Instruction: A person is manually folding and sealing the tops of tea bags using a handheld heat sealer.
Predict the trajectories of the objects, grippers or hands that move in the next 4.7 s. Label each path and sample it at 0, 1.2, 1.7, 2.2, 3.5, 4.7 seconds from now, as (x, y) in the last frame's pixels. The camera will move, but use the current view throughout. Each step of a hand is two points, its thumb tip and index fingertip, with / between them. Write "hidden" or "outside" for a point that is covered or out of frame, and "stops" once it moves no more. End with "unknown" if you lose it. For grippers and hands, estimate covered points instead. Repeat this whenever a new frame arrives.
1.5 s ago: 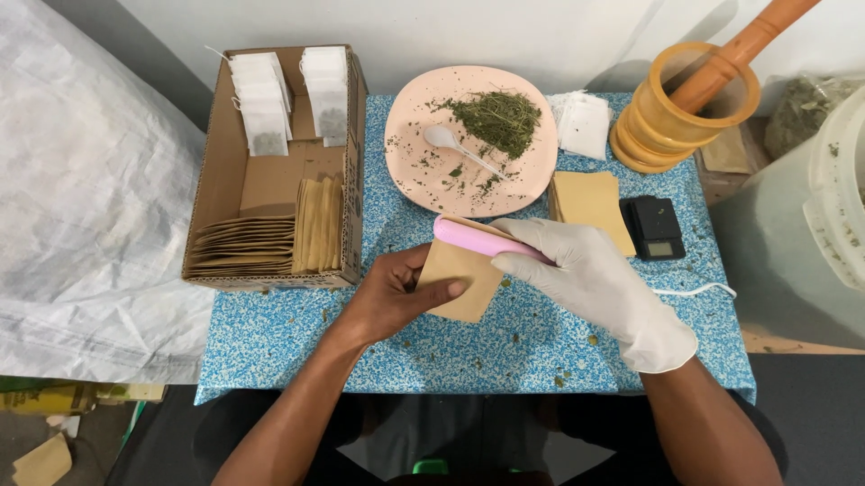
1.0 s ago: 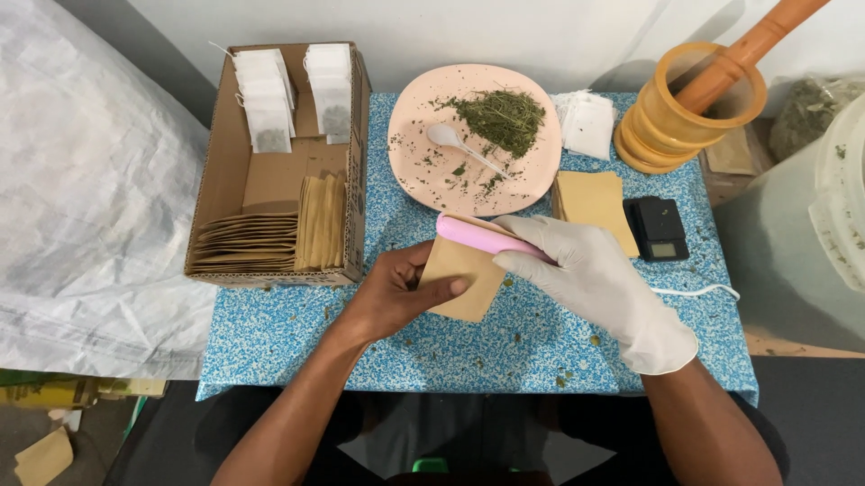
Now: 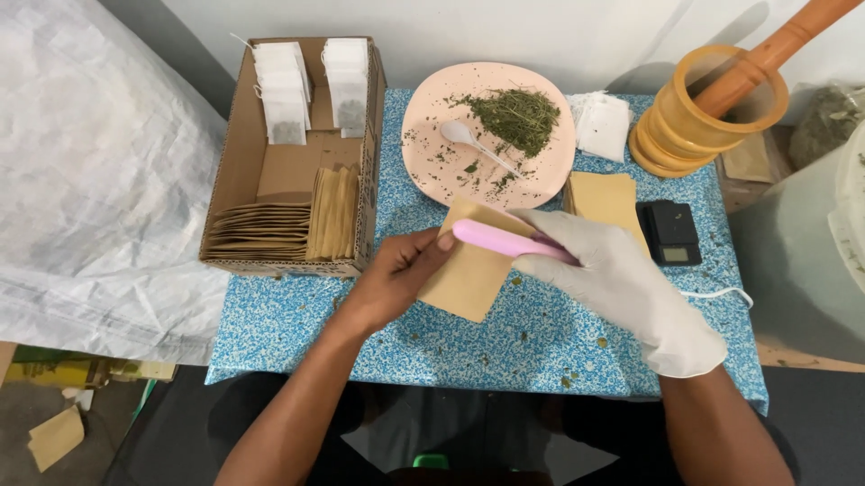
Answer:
pink handheld heat sealer: (511, 240) (505, 259) (504, 259) (501, 263) stops
brown paper envelope: (473, 263) (293, 194) (307, 197) (321, 200) (333, 201) (330, 207)
left hand: (449, 239)/(475, 253) (264, 180)/(282, 224) (287, 188)/(303, 202) (308, 194)/(307, 173) (344, 192)/(314, 151) (320, 193)/(321, 209)
right hand: (515, 262)/(514, 211) (500, 284)/(517, 241) (500, 285)/(516, 243) (494, 290)/(512, 247) stops

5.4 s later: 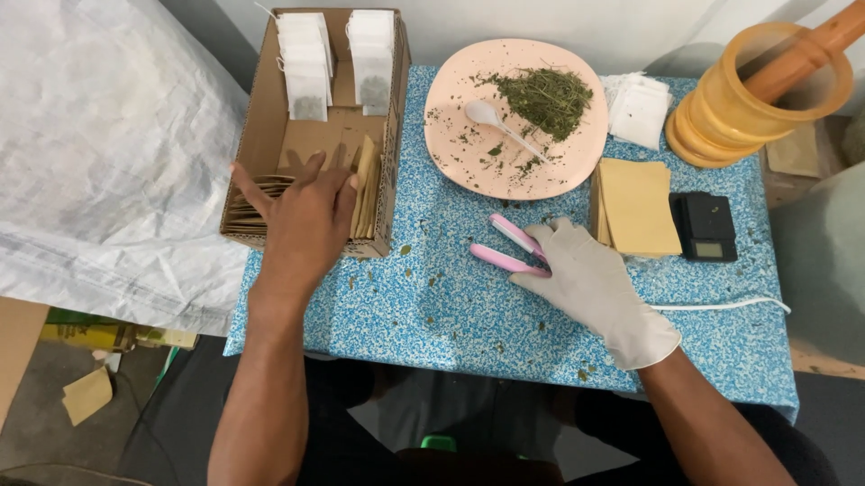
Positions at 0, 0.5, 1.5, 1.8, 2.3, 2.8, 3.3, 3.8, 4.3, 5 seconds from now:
left hand: (355, 177)/(356, 186) (355, 184)/(355, 192) (354, 184)/(337, 173) (363, 185)/(339, 160) (332, 201)/(340, 174) (356, 144)/(368, 125) (379, 155)/(382, 140) (382, 157)/(381, 146) (376, 170)/(384, 141) (374, 170)/(386, 162)
right hand: (511, 281)/(529, 237) (512, 280)/(529, 237) (511, 281)/(528, 234) (511, 280)/(527, 234) (508, 271)/(526, 231) (506, 267)/(526, 228) stops

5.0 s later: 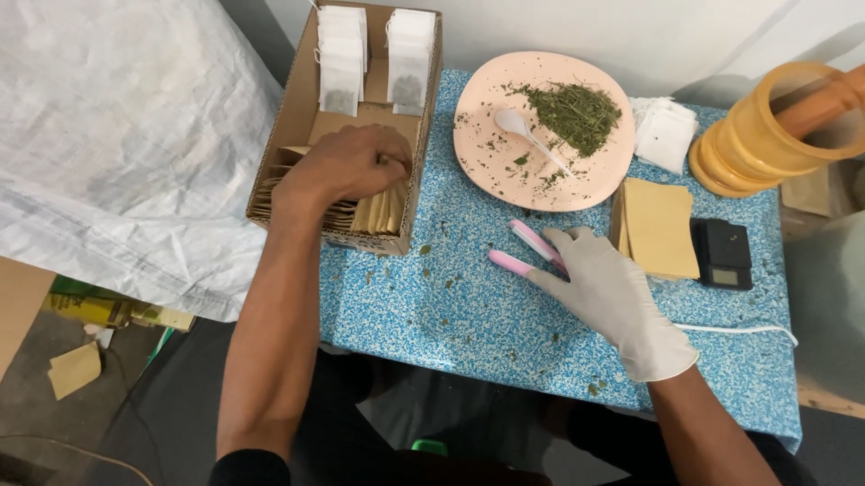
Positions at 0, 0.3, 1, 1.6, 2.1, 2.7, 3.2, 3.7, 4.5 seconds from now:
left hand: (403, 166)/(413, 159) (399, 199)/(405, 176) (392, 214)/(406, 170) (395, 201)/(409, 170) (378, 107)/(372, 127) (365, 156)/(346, 169) (327, 76)/(340, 80) (303, 97)/(306, 97) (342, 102)/(332, 102)
right hand: (524, 273)/(545, 237) (523, 275)/(544, 236) (529, 274)/(547, 237) (528, 274)/(547, 238) (526, 272)/(546, 240) (526, 271)/(546, 236) (522, 269)/(546, 251) (523, 290)/(534, 237) (531, 289)/(533, 240)

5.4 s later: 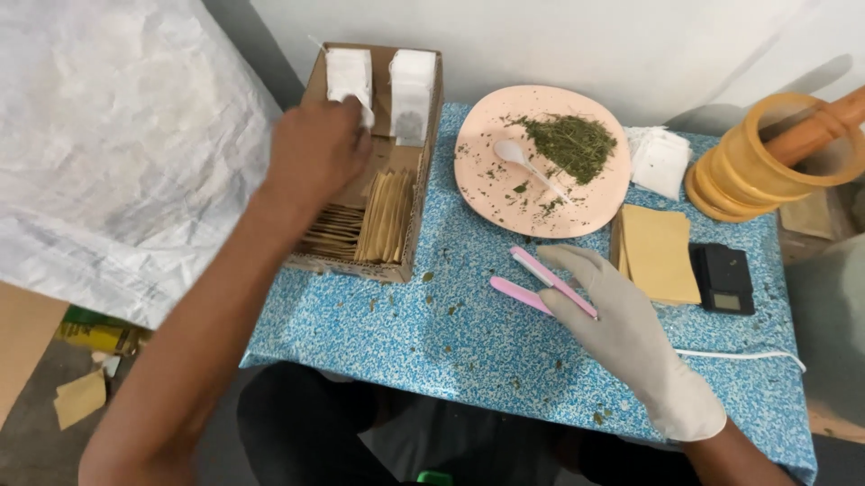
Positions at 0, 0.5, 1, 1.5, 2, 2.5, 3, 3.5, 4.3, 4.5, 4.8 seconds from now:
pink handheld heat sealer: (543, 289) (543, 289) (543, 289) (543, 289) (543, 289) (543, 289) (543, 289) (543, 289) (590, 282) (612, 285) (600, 291)
white filled tea bag: (359, 111) (536, 221) (553, 246) (548, 259) (544, 271) (556, 262) (546, 275) (516, 255) (512, 256) (522, 266) (541, 288)
left hand: (361, 131)/(347, 141) (519, 254)/(515, 237) (538, 271)/(524, 268) (529, 296)/(513, 275) (518, 283)/(529, 234) (525, 291)/(515, 240) (517, 291)/(516, 234) (483, 265)/(490, 211) (483, 262)/(493, 210) (495, 273)/(502, 222) (510, 289)/(529, 240)
right hand: (544, 292)/(537, 251) (532, 268)/(552, 223) (559, 241)/(547, 236) (573, 237)/(563, 237) (571, 245)/(563, 246) (586, 237)/(578, 240) (569, 249)/(557, 250) (550, 292)/(571, 261) (593, 314)/(603, 276) (616, 315)/(625, 308) (589, 317)/(588, 270)

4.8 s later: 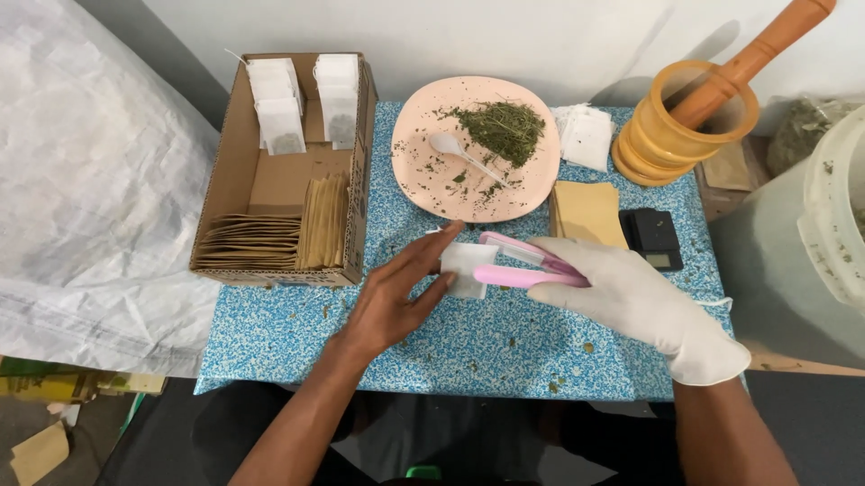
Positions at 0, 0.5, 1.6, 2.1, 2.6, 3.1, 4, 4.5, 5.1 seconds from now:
pink handheld heat sealer: (531, 266) (513, 269) (500, 269) (498, 269) (497, 268) (495, 273) (490, 274) stops
white filled tea bag: (466, 270) (474, 279) (479, 285) (480, 285) (478, 280) (475, 278) (472, 270) stops
left hand: (450, 276)/(456, 227) (460, 283)/(471, 237) (461, 289)/(473, 241) (459, 290)/(471, 240) (462, 288)/(468, 236) (462, 284)/(465, 233) (464, 290)/(464, 256) (459, 285)/(461, 254) (456, 279)/(461, 245)
right hand: (524, 292)/(523, 248) (506, 291)/(509, 253) (501, 286)/(497, 255) (499, 283)/(494, 253) (499, 284)/(492, 258) (495, 288)/(488, 263) (493, 292)/(478, 255) (492, 289)/(482, 249) (492, 283)/(474, 250)

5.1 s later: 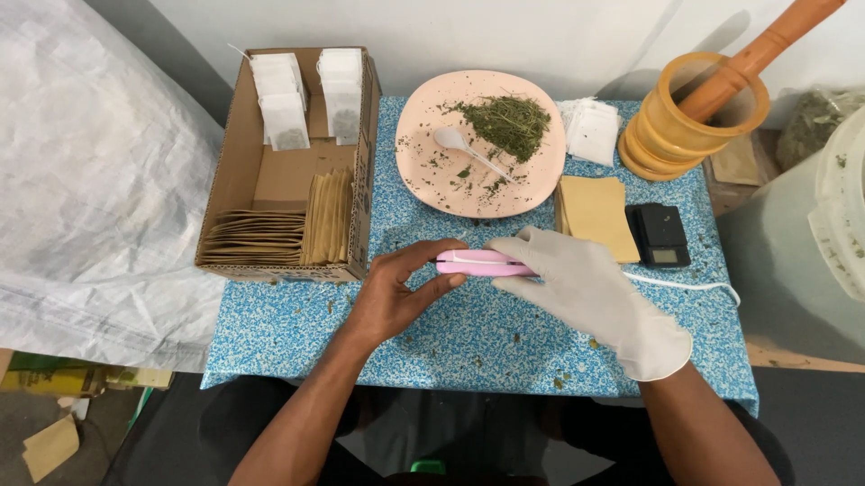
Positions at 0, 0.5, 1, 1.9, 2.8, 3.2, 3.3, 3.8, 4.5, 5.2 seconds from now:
white filled tea bag: (474, 262) (476, 260) (473, 260) (465, 265) (465, 269) (464, 276) (464, 275) (461, 266) (463, 265) (461, 258)
left hand: (459, 275)/(464, 241) (460, 276)/(466, 239) (458, 274)/(463, 243) (459, 271)/(454, 223) (456, 269)/(465, 255) (458, 267)/(468, 255) (457, 266)/(467, 255) (459, 266)/(456, 265) (454, 265)/(463, 263) (419, 240)/(446, 238)
right hand: (495, 279)/(477, 246) (500, 272)/(475, 240) (493, 278)/(473, 241) (484, 276)/(472, 241) (486, 277)/(473, 242) (485, 277)/(472, 241) (484, 277)/(472, 241) (482, 270)/(475, 248) (487, 259)/(478, 262) (484, 276)/(477, 238)

